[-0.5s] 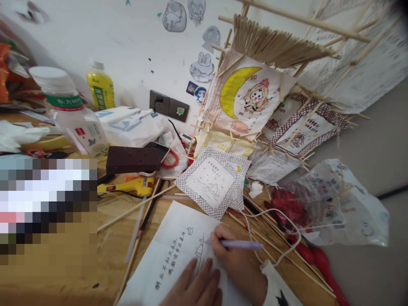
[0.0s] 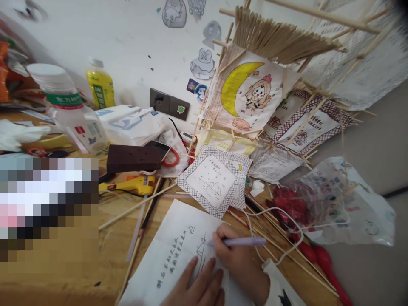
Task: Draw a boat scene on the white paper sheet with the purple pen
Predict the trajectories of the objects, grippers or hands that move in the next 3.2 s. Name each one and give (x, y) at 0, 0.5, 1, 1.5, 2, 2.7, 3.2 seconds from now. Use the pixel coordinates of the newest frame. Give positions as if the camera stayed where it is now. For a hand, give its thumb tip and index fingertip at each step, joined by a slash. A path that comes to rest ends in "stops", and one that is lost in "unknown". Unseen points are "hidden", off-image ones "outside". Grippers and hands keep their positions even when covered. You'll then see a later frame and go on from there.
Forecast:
purple pen: (237, 242) (238, 242) (236, 244) (255, 238) (243, 254) (266, 237) (259, 233)
white paper sheet with boat drawing: (178, 253) (178, 253) (178, 253) (192, 247) (193, 246) (215, 211) (213, 213)
right hand: (215, 233)/(220, 247) (214, 235)/(221, 249) (213, 239)/(221, 253) (233, 218)/(226, 219) (232, 229)/(226, 227) (262, 214)/(256, 205) (252, 210)/(250, 203)

